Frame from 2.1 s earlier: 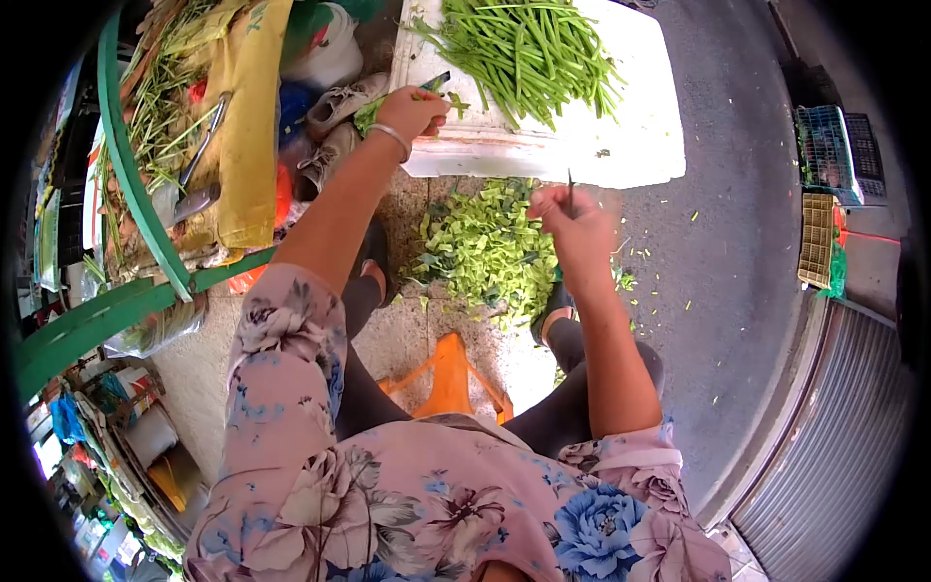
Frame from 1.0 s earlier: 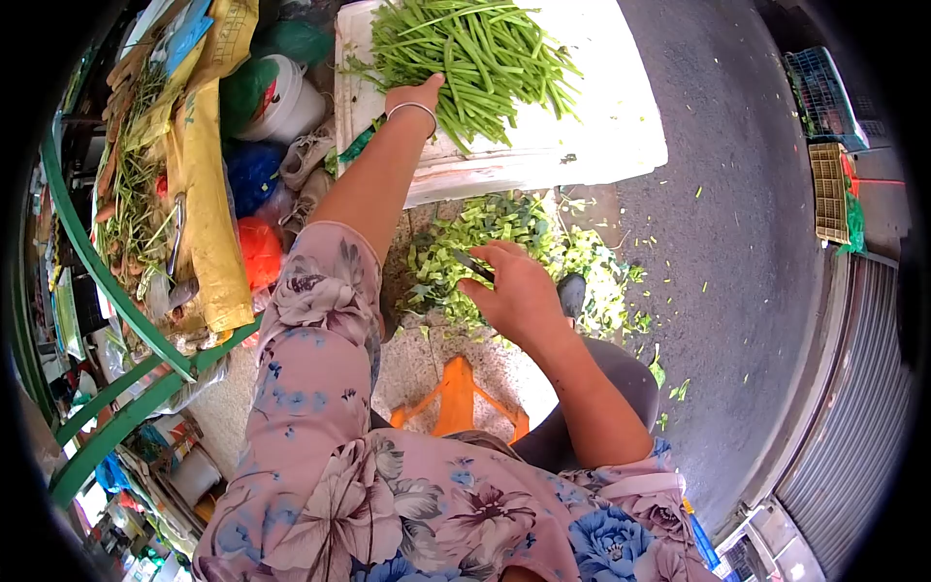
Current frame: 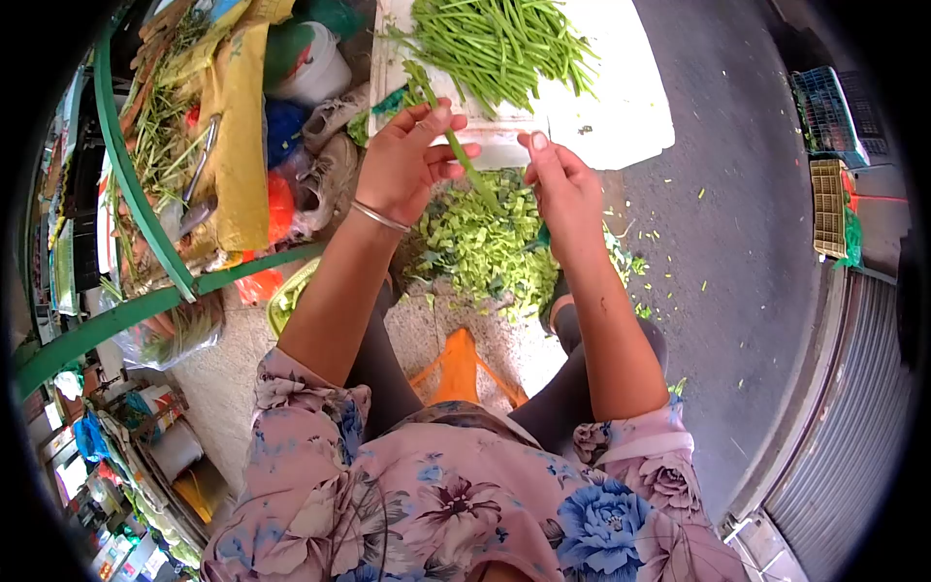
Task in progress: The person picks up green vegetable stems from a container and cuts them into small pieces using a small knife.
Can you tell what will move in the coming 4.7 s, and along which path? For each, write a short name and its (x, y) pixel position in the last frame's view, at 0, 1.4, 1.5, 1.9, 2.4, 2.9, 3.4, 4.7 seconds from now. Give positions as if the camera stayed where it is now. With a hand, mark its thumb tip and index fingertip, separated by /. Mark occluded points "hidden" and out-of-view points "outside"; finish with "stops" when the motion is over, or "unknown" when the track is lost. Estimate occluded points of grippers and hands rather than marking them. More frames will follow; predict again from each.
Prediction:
small knife with green handle: (550, 148) (522, 150) (534, 155) (582, 214) (466, 213) (460, 205) (546, 187) (464, 206)
green vegetable stem with leafy tip: (452, 140) (496, 201) (497, 198) (490, 183) (432, 132) (445, 141) (452, 163) (447, 141)
left hand: (433, 109)/(443, 109) (504, 178)/(513, 154) (505, 181)/(516, 155) (491, 164)/(509, 143) (422, 113)/(429, 108) (434, 117)/(444, 114) (455, 144)/(473, 137) (436, 120)/(449, 112)
right hand: (537, 140)/(520, 147) (514, 163)/(525, 141) (526, 160)/(534, 140) (606, 180)/(605, 174) (467, 227)/(467, 183) (465, 221)/(459, 187) (550, 165)/(528, 147) (465, 220)/(462, 193)

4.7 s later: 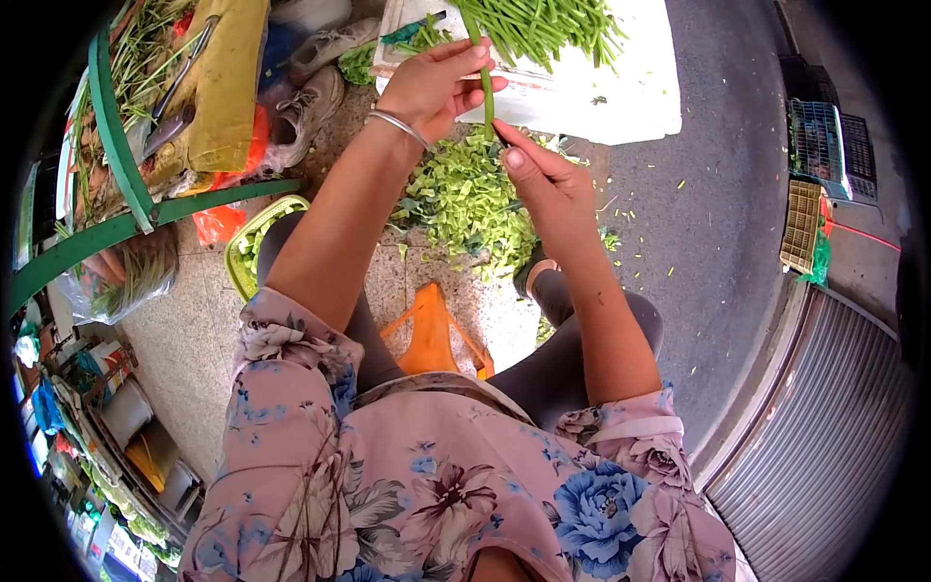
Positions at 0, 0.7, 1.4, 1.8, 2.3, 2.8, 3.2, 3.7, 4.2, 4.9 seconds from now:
small knife with green handle: (505, 143) (540, 149) (500, 140) (525, 217) (653, 148) (549, 156) (505, 141) (544, 233) (695, 167) (556, 135)
green vegetable stem with leafy tip: (484, 76) (467, 73) (481, 78) (492, 98) (489, 107) (476, 74) (487, 76) (498, 114) (485, 111) (516, 96)
left hand: (481, 50)/(491, 48) (459, 47)/(472, 47) (477, 54)/(488, 52) (499, 76)/(515, 80) (498, 100)/(516, 100) (465, 48)/(486, 48) (478, 53)/(498, 57) (508, 101)/(527, 99) (488, 107)/(512, 105) (523, 106)/(531, 100)
right hand: (506, 157)/(502, 129) (533, 158)/(541, 127) (505, 159)/(504, 126) (511, 173)/(482, 159) (669, 132)/(649, 107) (544, 156)/(546, 129) (503, 163)/(509, 119) (516, 186)/(491, 170) (719, 151)/(705, 138) (526, 136)/(521, 137)

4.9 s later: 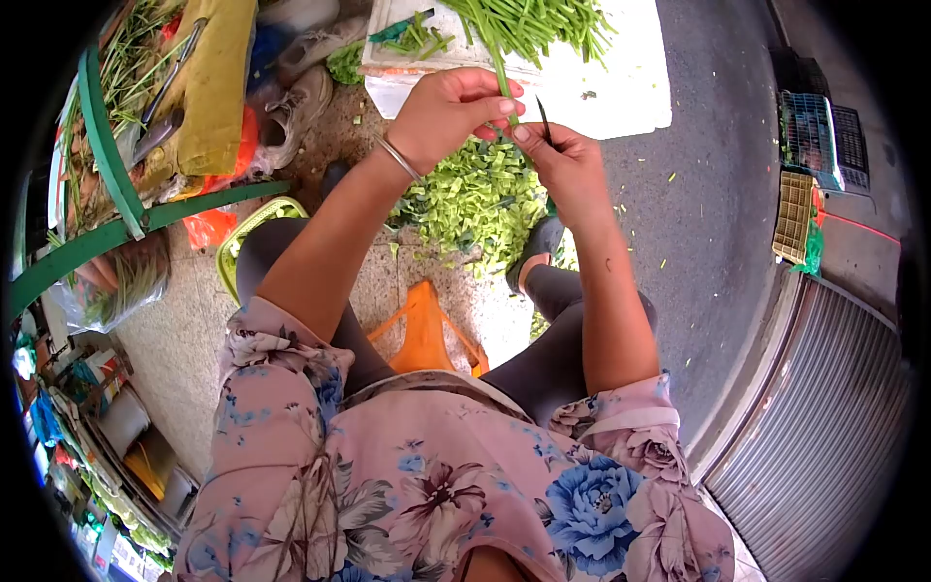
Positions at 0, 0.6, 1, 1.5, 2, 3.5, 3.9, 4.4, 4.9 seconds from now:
small knife with green handle: (547, 131) (533, 133) (465, 54) (489, 58) (552, 126) (484, 121) (497, 121) (503, 129) (506, 151)
green vegetable stem with leafy tip: (506, 93) (470, 71) (389, 36) (436, 78) (515, 111) (461, 78) (471, 89) (482, 93) (482, 93)
left hand: (513, 103)/(521, 97) (472, 92)/(480, 79) (389, 61)/(395, 55) (433, 106)/(424, 90) (497, 132)/(501, 127) (454, 59)/(461, 76) (471, 71)/(473, 85) (474, 73)/(479, 88) (465, 67)/(475, 81)
right hand: (517, 133)/(511, 134) (523, 102)/(508, 112) (442, 35)/(442, 45) (447, 50)/(452, 56) (538, 94)/(525, 105) (487, 137)/(489, 96) (498, 124)/(489, 99) (506, 113)/(495, 88) (498, 113)/(485, 92)

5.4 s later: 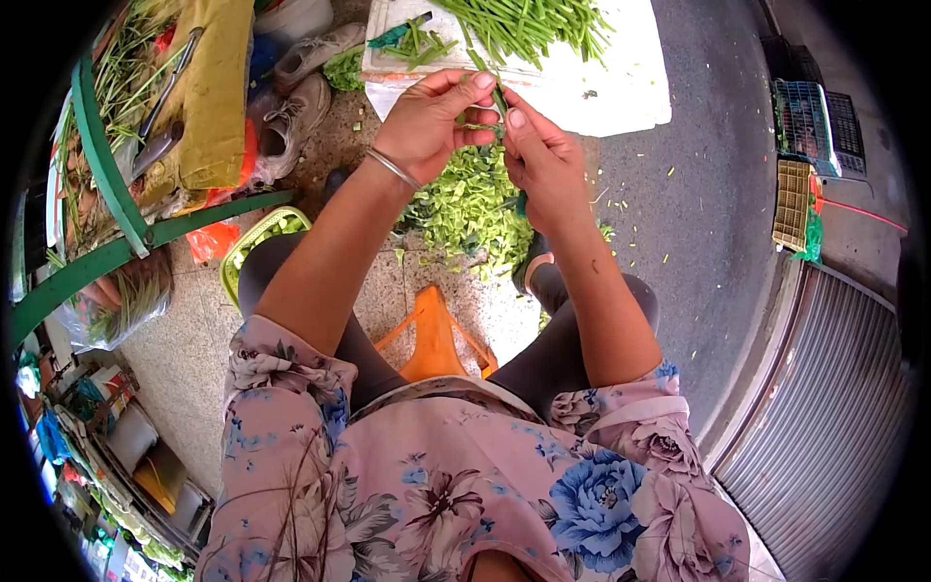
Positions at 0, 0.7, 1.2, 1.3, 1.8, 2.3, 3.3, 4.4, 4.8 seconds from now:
small knife with green handle: (512, 143) (515, 120) (503, 123) (536, 113) (542, 146) (532, 144) (536, 147) (549, 155) (548, 153)
green vegetable stem with leafy tip: (496, 96) (477, 80) (485, 93) (488, 94) (495, 96) (493, 100) (499, 101) (505, 101) (506, 103)
left hand: (485, 79)/(492, 88) (464, 69)/(487, 75) (476, 79)/(497, 87) (479, 82)/(498, 91) (508, 108)/(501, 105) (501, 104)/(492, 100) (506, 109)/(506, 103) (491, 104)/(503, 87) (503, 111)/(510, 95)
right hand: (513, 115)/(500, 95) (516, 130)/(518, 97) (506, 137)/(504, 105) (536, 120)/(535, 94) (551, 109)/(526, 90) (545, 110)/(518, 93) (544, 114)/(519, 94) (549, 116)/(525, 99) (560, 118)/(540, 117)

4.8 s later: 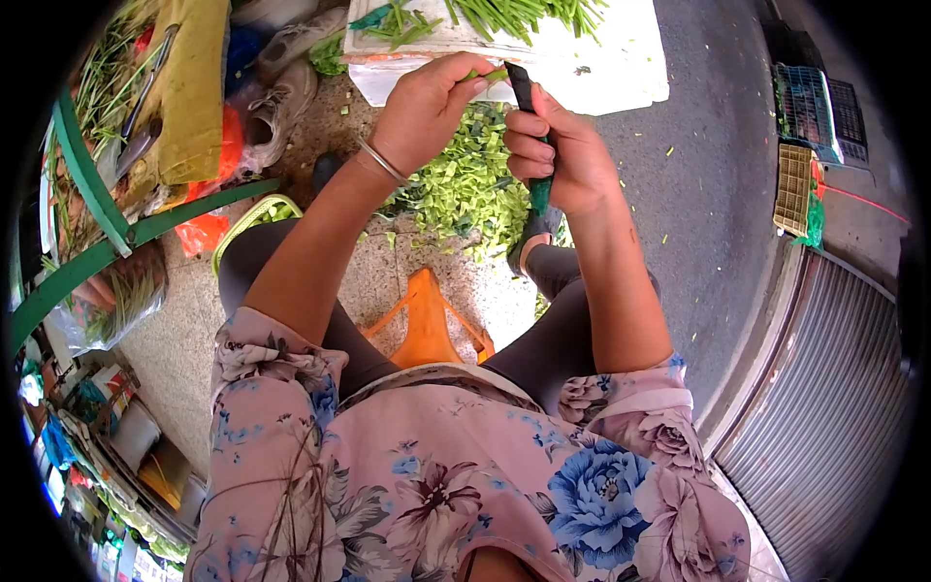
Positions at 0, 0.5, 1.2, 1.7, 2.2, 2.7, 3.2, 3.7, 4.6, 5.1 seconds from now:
small knife with green handle: (532, 127) (563, 118) (534, 119) (523, 128) (516, 125) (532, 113) (548, 74) (488, 99) (655, 129) (492, 95)
green vegetable stem with leafy tip: (487, 76) (374, 38) hidden hidden hidden hidden hidden hidden hidden hidden
left hand: (483, 85)/(491, 68) (372, 33)/(382, 29) (391, 16)/(382, 7) (368, 16)/(357, 12) outside outside (449, 9)/(454, 12) (446, 18)/(455, 21) (447, 14)/(459, 10) (441, 5)/(454, 3)
right hand: (544, 89)/(523, 89) (570, 87)/(555, 83) (525, 126)/(527, 127) (524, 136)/(519, 126) (510, 135)/(521, 136) (525, 122)/(531, 131) (552, 88)/(545, 60) (492, 122)/(491, 76) (688, 96)/(679, 81) (494, 121)/(491, 82)

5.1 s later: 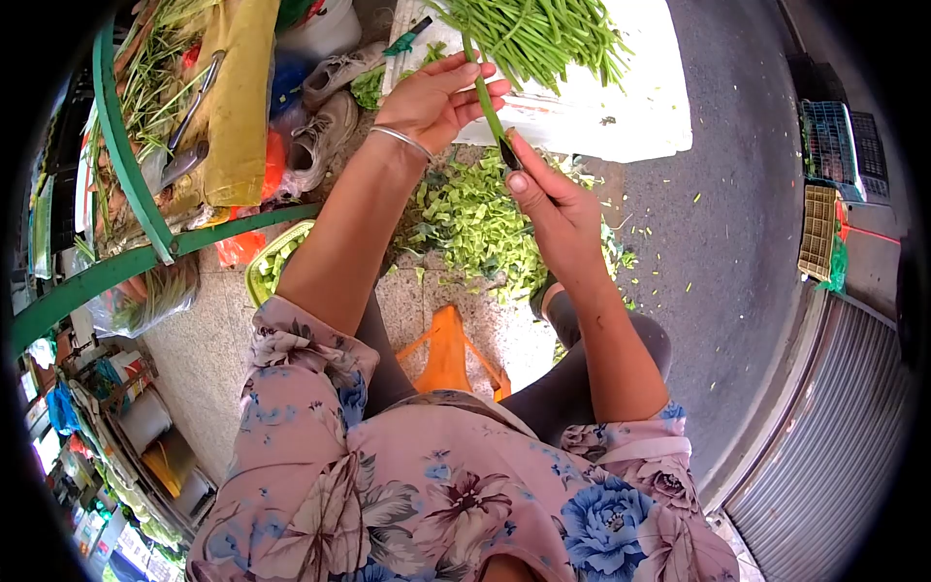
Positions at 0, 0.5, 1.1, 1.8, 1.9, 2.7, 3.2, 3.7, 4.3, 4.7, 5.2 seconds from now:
small knife with green handle: (511, 157) (638, 193) (512, 160) (517, 160) (521, 151) (519, 155) (523, 187) (555, 164) (506, 181) (512, 214) (630, 173)
long green vegetable stem: (483, 93) (480, 102) (486, 100) (488, 96) (488, 91) (484, 92) (494, 113) (483, 105) (491, 106) (505, 108) (495, 112)
left hand: (469, 62)/(482, 59) (471, 68)/(485, 60) (478, 69)/(490, 63) (473, 65)/(487, 59) (475, 68)/(489, 61) (472, 67)/(487, 65) (502, 99)/(514, 86) (485, 79)/(502, 72) (493, 86)/(511, 76) (509, 102)/(529, 88) (501, 104)/(521, 91)
right hand: (511, 183)/(511, 144) (657, 147)/(649, 127) (519, 183)/(515, 148) (515, 179)/(518, 139) (520, 176)/(520, 144) (517, 175)/(516, 144) (518, 185)/(501, 163) (550, 172)/(550, 142) (508, 190)/(499, 159) (522, 186)/(491, 160) (657, 146)/(641, 138)

